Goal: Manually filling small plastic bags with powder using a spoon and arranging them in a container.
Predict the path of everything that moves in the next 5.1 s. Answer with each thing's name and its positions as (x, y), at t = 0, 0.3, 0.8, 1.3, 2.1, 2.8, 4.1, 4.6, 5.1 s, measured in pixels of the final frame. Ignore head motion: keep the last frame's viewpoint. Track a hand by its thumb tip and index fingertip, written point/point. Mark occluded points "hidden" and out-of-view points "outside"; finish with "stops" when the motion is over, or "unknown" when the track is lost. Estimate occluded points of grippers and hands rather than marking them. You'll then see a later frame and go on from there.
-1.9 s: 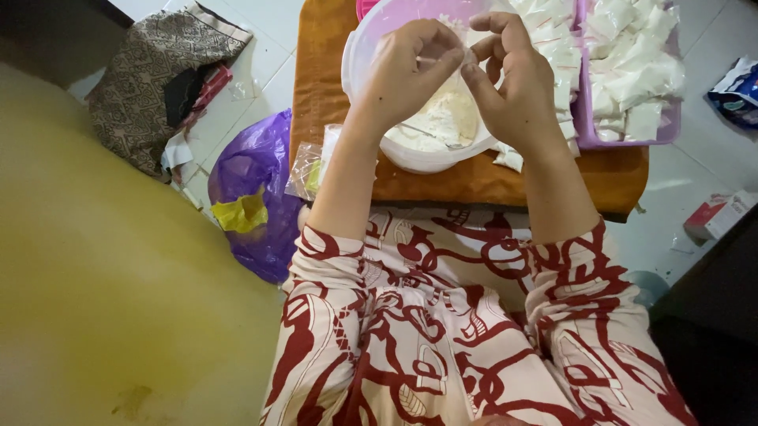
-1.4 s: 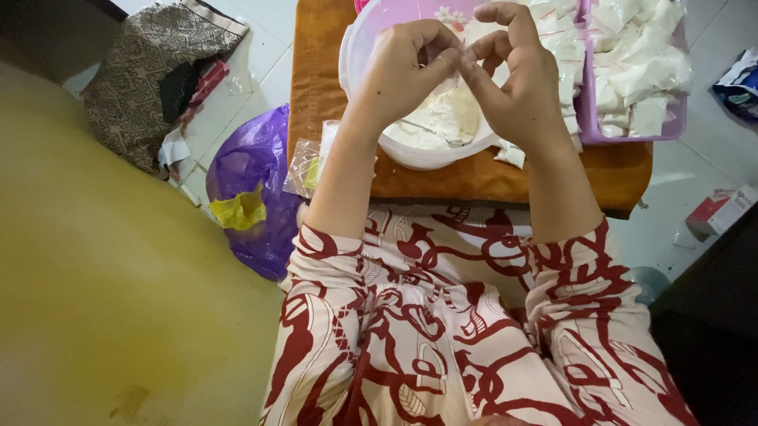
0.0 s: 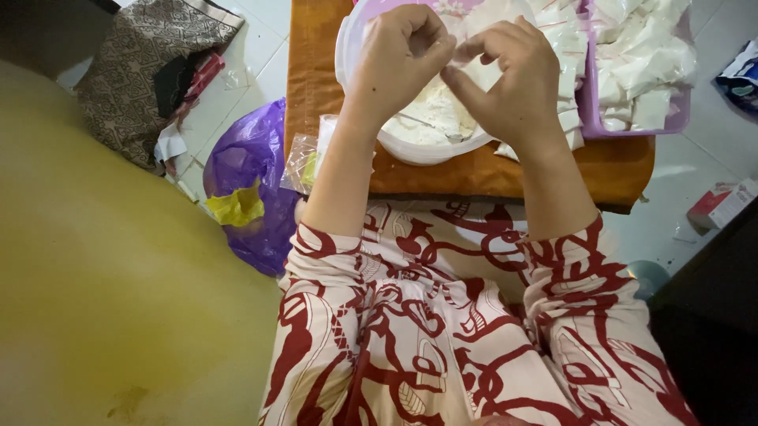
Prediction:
small clear plastic bag: (455, 54) (457, 30) (450, 31) (460, 60) (458, 72) (459, 83) (364, 26) stops
left hand: (446, 38)/(437, 52) (440, 26)/(434, 30) (418, 7)/(413, 18) (483, 87)/(476, 17) (481, 97)/(461, 56) (466, 104)/(450, 80) (395, 16)/(389, 30) (401, 12)/(388, 25) (402, 13)/(390, 21)
right hand: (446, 62)/(462, 60) (475, 43)/(477, 57) (478, 39)/(481, 54) (512, 34)/(456, 62) (519, 56)/(455, 82) (489, 69)/(458, 91) (479, 132)/(488, 127) (432, 80)/(428, 42) (467, 123)/(463, 113)

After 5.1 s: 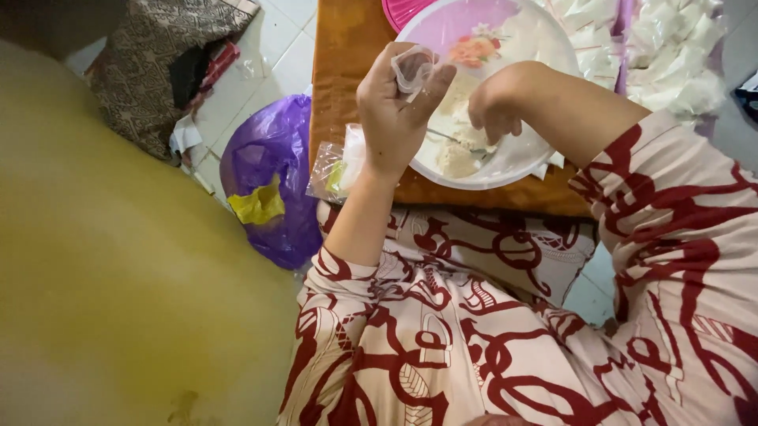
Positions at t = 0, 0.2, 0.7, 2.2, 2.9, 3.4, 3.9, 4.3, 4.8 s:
small clear plastic bag: (412, 71) (412, 73) (418, 75) (416, 75) (416, 71) (454, 87) (459, 102) (460, 101) (464, 98)
long metal spoon: (451, 140) (451, 140) (459, 147) (439, 71) (439, 76) (565, 49) (590, 45) (596, 46) (587, 56)
left hand: (450, 69)/(434, 69) (449, 71)/(433, 72) (452, 72)/(434, 72) (455, 74)/(436, 76) (455, 70)/(434, 74) (487, 96)/(461, 87) (487, 118)/(466, 96) (486, 119)/(460, 105) (494, 115)/(458, 108)
right hand: (492, 143)/(486, 128) (459, 156)/(458, 134) (430, 151)/(412, 114) (442, 67)/(441, 63) (432, 33)/(438, 64) outside (684, 12)/(647, 19) (707, 12)/(668, 11) (715, 10)/(675, 13)

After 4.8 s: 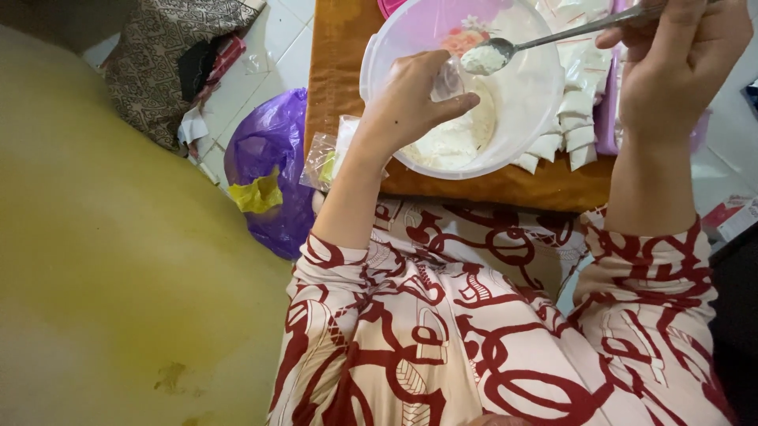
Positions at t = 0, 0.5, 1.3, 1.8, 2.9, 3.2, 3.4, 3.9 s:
small clear plastic bag: (447, 80) (448, 80) (440, 74) (441, 61) (424, 57) (438, 62) (439, 66) (441, 69)
long metal spoon: (563, 35) (541, 50) (497, 90) (487, 53) (514, 45) (576, 37) (584, 34) (588, 28)
left hand: (475, 97)/(442, 91) (475, 99)/(457, 81) (478, 89)/(458, 76) (479, 82)/(445, 63) (460, 66)/(434, 50) (474, 74)/(437, 62) (475, 81)/(438, 65) (476, 85)/(441, 72)
right hand: outside (625, 16)/(588, 25) (548, 130)/(538, 112) (491, 58)/(487, 50) outside/(539, 14) outside/(636, 1) outside/(639, 6) outside

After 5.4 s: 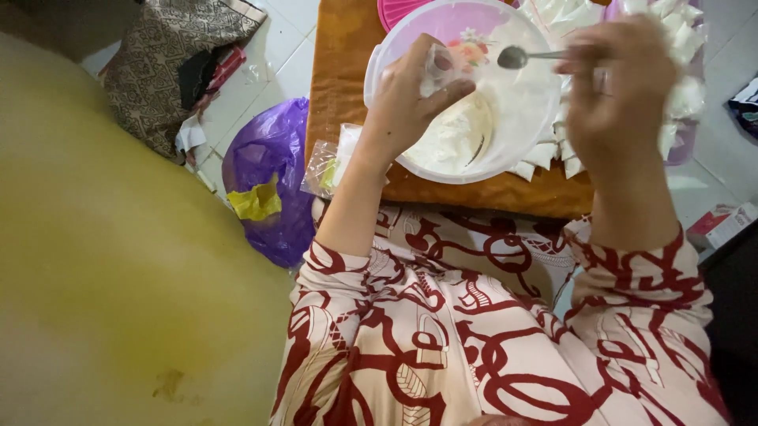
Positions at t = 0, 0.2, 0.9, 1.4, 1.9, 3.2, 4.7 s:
small clear plastic bag: (439, 70) (436, 69) (435, 69) (432, 70) (440, 77) (435, 113) (453, 90)
long metal spoon: (547, 56) (465, 70) (454, 131) (510, 63) (567, 61) (574, 72) (593, 53)
left hand: (474, 85)/(445, 68) (472, 82)/(445, 67) (469, 80)/(438, 70) (469, 83)/(438, 67) (478, 91)/(442, 79) (471, 132)/(442, 107) (479, 108)/(447, 89)
right hand: (575, 54)/(562, 69) (466, 83)/(461, 69) (458, 108)/(453, 119) (550, 17)/(534, 44) (639, 10)/(613, 43) (668, 53)/(639, 55) (685, 33)/(660, 44)

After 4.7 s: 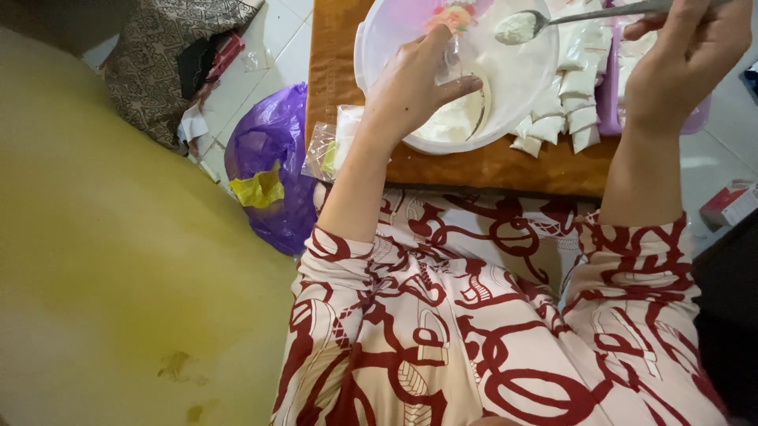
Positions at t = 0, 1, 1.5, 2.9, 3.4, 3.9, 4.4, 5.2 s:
small clear plastic bag: (449, 62) (451, 55) (446, 54) (419, 36) (433, 45) (435, 47) (444, 53) (430, 38)
long metal spoon: (595, 15) (501, 83) (532, 59) (490, 26) (578, 16) (576, 12) (570, 2) outside
left hand: (476, 80)/(443, 61) (481, 71)/(460, 39) (483, 61)/(459, 43) (458, 48)/(428, 37) (471, 53)/(435, 47) (474, 57)/(437, 49) (478, 71)/(445, 44) (466, 51)/(437, 37)
right hand: outside/(666, 1) (541, 100)/(531, 89) (610, 100)/(603, 76) outside/(501, 5) outside/(631, 6) outside/(636, 3) outside (657, 54)/(646, 33)

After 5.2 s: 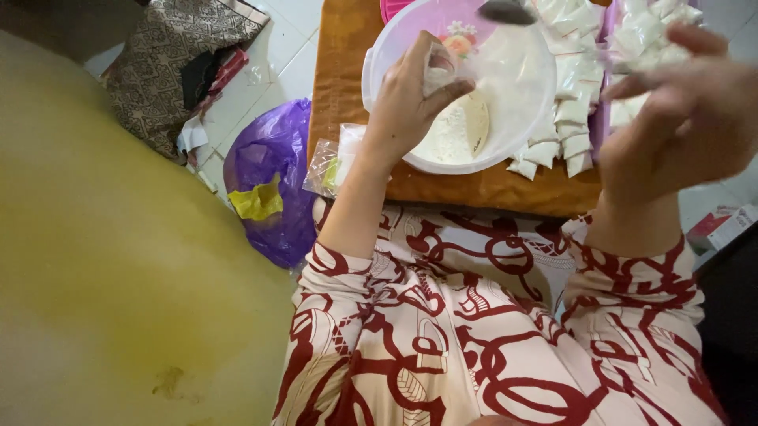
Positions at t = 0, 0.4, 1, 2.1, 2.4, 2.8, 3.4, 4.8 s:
small clear plastic bag: (438, 70) (427, 67) (431, 69) (444, 72) (452, 83) (450, 82) (439, 66) (436, 70)
long metal spoon: (568, 43) (450, 70) (444, 117) (578, 49) (583, 44) (526, 63) (533, 69) (563, 62)
left hand: (473, 85)/(444, 67) (460, 86)/(436, 56) (460, 88)/(438, 66) (479, 88)/(438, 76) (485, 102)/(449, 80) (481, 100)/(456, 66) (475, 77)/(451, 54) (475, 84)/(449, 67)
right hand: (655, 103)/(643, 82) (452, 78)/(463, 73) (451, 76)/(459, 100) (668, 2)/(637, 49) (701, 0)/(665, 33) (587, 37)/(555, 50) (639, 103)/(599, 105) (652, 10)/(630, 60)

